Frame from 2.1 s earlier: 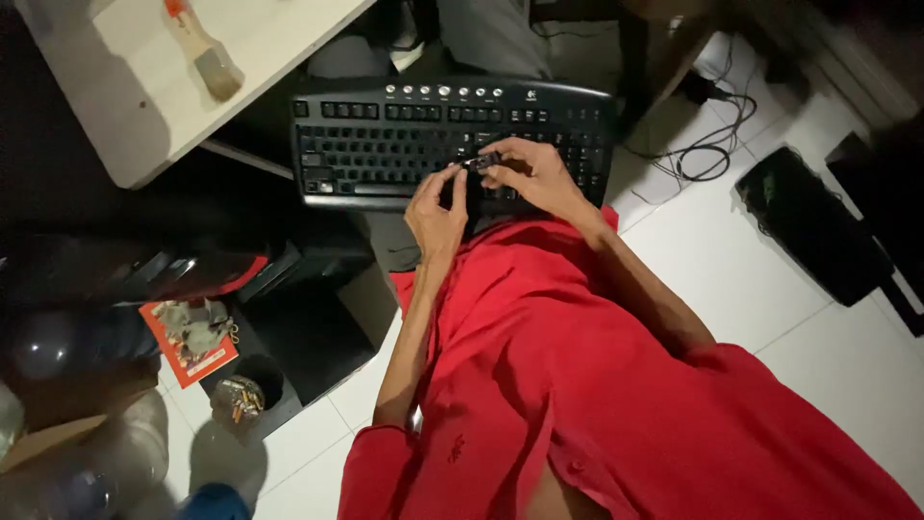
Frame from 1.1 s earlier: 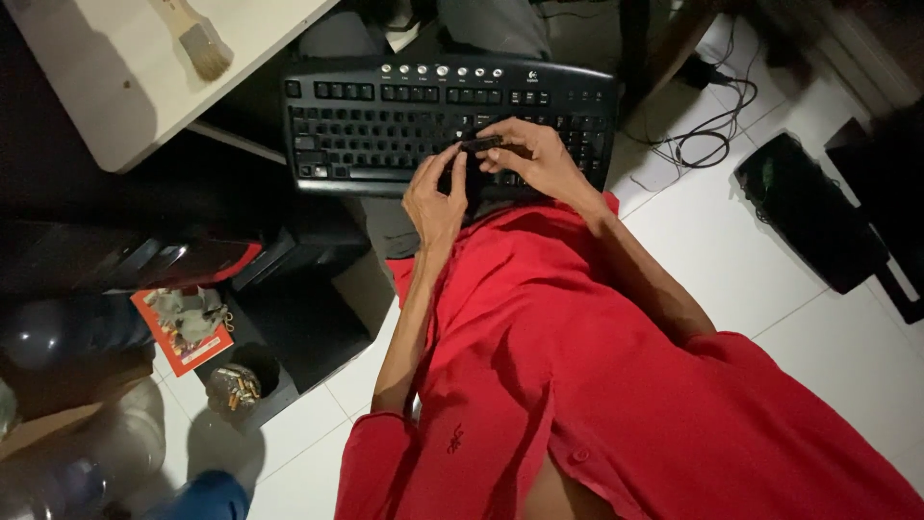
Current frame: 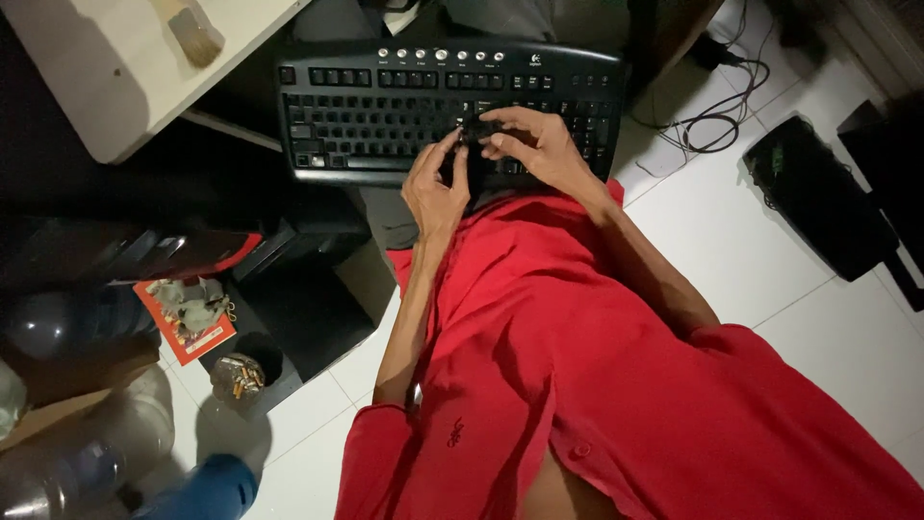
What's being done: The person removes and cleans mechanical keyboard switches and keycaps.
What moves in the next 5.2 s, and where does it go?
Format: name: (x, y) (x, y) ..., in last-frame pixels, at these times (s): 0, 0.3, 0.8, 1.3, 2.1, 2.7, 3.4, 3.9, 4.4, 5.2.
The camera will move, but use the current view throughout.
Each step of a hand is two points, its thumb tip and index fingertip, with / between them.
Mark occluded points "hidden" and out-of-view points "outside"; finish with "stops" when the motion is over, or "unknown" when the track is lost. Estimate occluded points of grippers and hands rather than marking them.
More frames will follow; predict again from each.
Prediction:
long black keycap: (479, 131) (491, 120) (487, 127) (484, 129) (484, 130) (481, 135) (485, 145) (498, 157) (485, 160) (475, 127)
left hand: (463, 148)/(459, 129) (459, 159)/(456, 129) (458, 160)/(454, 130) (460, 159)/(454, 131) (459, 162)/(447, 121) (459, 164)/(447, 122) (463, 158)/(453, 126) (462, 158)/(461, 134) (460, 155)/(462, 134) (454, 154)/(436, 121)
right hand: (495, 136)/(483, 113) (505, 131)/(496, 103) (507, 137)/(496, 112) (506, 137)/(493, 115) (505, 145)/(492, 121) (498, 147)/(500, 134) (500, 142)/(493, 130) (511, 151)/(492, 142) (509, 151)/(496, 139) (508, 126)/(514, 90)

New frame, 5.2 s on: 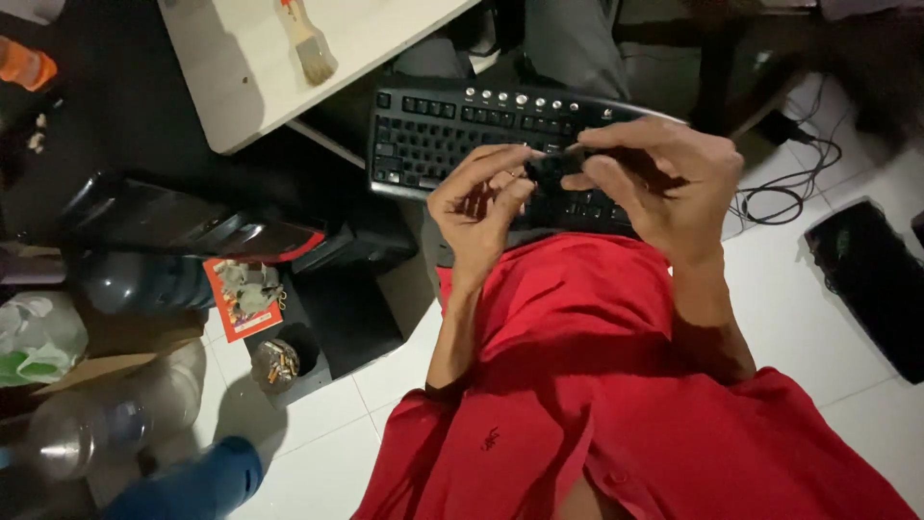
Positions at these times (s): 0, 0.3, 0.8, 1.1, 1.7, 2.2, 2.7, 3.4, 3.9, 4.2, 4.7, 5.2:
long black keycap: (556, 165) (550, 184) (544, 181) (547, 168) (555, 173) (551, 186) (545, 185) (547, 180) (560, 173) (549, 168) (535, 159) (527, 153)
left hand: (533, 185)/(524, 156) (525, 206)/(518, 174) (515, 196)/(503, 169) (524, 187)/(511, 159) (530, 191)/(512, 161) (533, 202)/(514, 176) (534, 210)/(510, 182) (539, 207)/(526, 192) (551, 210)/(557, 201) (543, 186)/(533, 175) (520, 171)/(507, 146) (486, 155)/(489, 128)
right hand: (585, 167)/(595, 139) (585, 191)/(592, 164) (560, 200)/(582, 154) (567, 172)/(575, 144) (570, 173)/(581, 140) (573, 187)/(578, 158) (567, 185)/(568, 153) (573, 162)/(574, 144) (578, 147)/(578, 144) (570, 147)/(572, 146) (567, 143)/(560, 142) (568, 157)/(555, 143)

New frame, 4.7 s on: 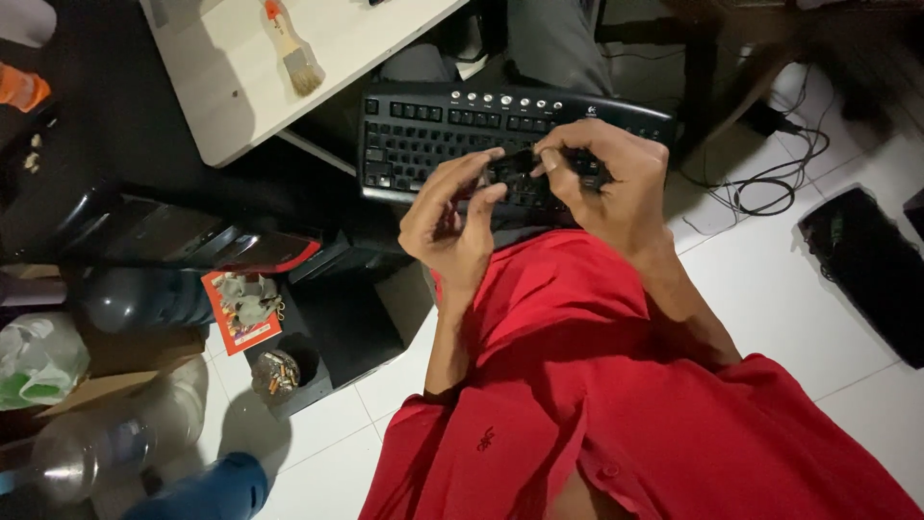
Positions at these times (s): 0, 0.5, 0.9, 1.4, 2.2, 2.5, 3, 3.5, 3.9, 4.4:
long black keycap: (514, 165) (507, 160) (516, 153) (546, 172) (531, 190) (532, 173) (528, 178) (522, 187) stops
left hand: (499, 177)/(486, 154) (469, 164)/(470, 138) (498, 159)/(495, 137) (499, 200)/(505, 185) stops
right hand: (544, 148)/(537, 147) (545, 161)/(532, 149) (533, 172)/(532, 150) (557, 185)/(555, 165) (544, 201)/(537, 182) (544, 187)/(542, 167) (545, 188)/(534, 171) (535, 198)/(532, 180) stops

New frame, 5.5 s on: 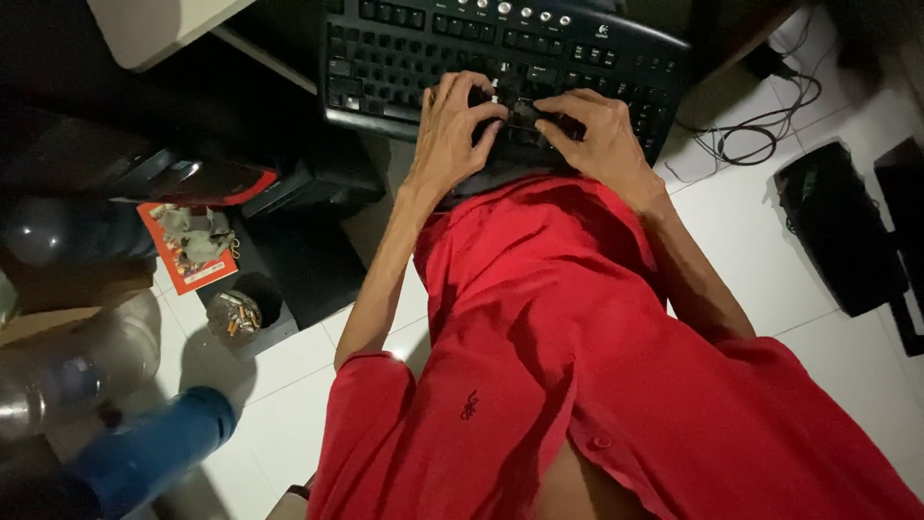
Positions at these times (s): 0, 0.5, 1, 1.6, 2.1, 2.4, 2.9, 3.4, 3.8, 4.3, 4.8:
left hand: (496, 124)/(502, 119) (494, 122)/(499, 116) (492, 123)/(496, 116) (491, 121)/(495, 114) (492, 125)/(499, 117) (494, 125)/(499, 114) (496, 126)/(499, 115) (495, 126)/(498, 114) (494, 127)/(500, 111) (489, 140)/(495, 129) (485, 164)/(489, 155)
right hand: (543, 126)/(537, 102) (538, 129)/(537, 108) (535, 132)/(534, 113) (530, 136)/(527, 123) (534, 138)/(531, 122) (531, 136)/(528, 125) (533, 132)/(531, 123) (534, 134)/(531, 123) (534, 133)/(532, 123) (531, 128)/(529, 117) (532, 131)/(526, 117)

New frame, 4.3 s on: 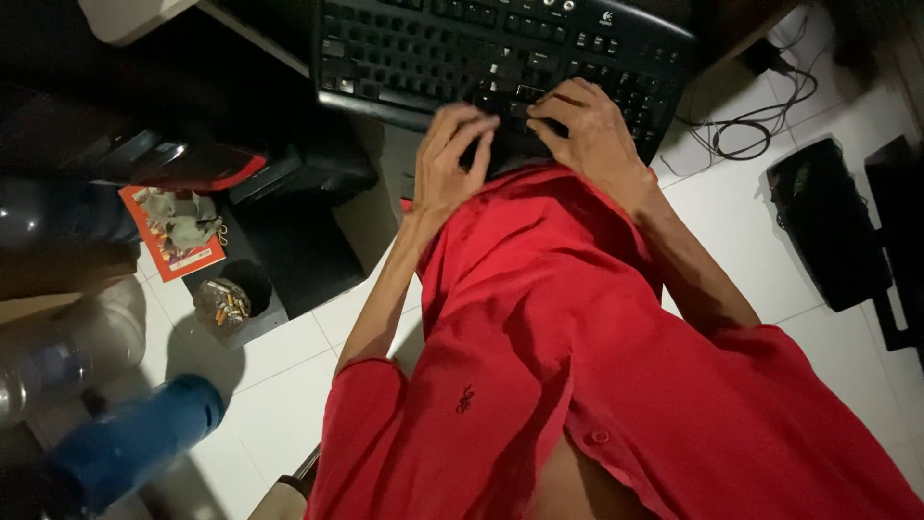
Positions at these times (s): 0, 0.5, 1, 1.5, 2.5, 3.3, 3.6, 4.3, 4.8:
black Logitech keyboard: (500, 66) (497, 70) (494, 69) (489, 73) (491, 72) (515, 85) stops
long black keycap: (520, 110) (518, 112) (523, 99) (529, 92) (537, 71) (556, 132) (552, 143) (554, 126) (567, 76)
left hand: (490, 135)/(497, 123) (484, 159)/(488, 151) (498, 135)/(506, 140) (519, 136)/(519, 136) (504, 146)/(502, 124) (528, 95)/(527, 75) (533, 109)/(536, 97) (540, 91)/(552, 95) (491, 122)/(501, 106)
right hand: (532, 123)/(531, 113) (533, 127)/(527, 113) (541, 115)/(535, 100) (552, 101)/(532, 77) (551, 83)/(543, 61) (565, 144)/(558, 79) (554, 166)/(560, 94) (550, 154)/(558, 96) (569, 97)/(561, 52)

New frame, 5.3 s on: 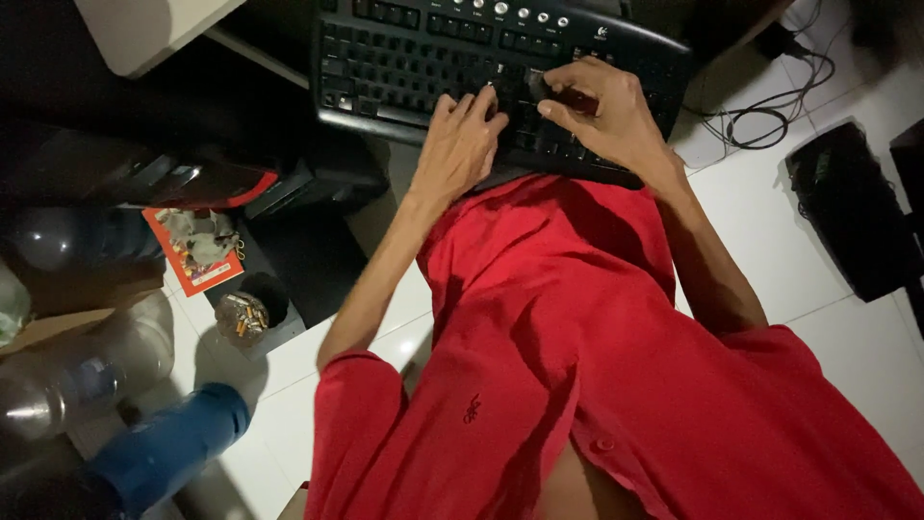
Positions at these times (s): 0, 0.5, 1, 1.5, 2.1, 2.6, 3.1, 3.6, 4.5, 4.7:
long black keycap: (537, 85) (542, 103) (532, 118) (517, 140) (517, 118) (514, 118) (516, 121) (512, 128) (509, 121) (510, 119)
right hand: (544, 109)/(547, 82) (550, 124)/(550, 96) (545, 136)/(545, 107) (531, 146)/(529, 136) (535, 134)/(529, 110) (530, 132)/(527, 111) (529, 139)/(530, 124) (531, 141)/(525, 121) (527, 139)/(523, 114) (528, 138)/(524, 114)

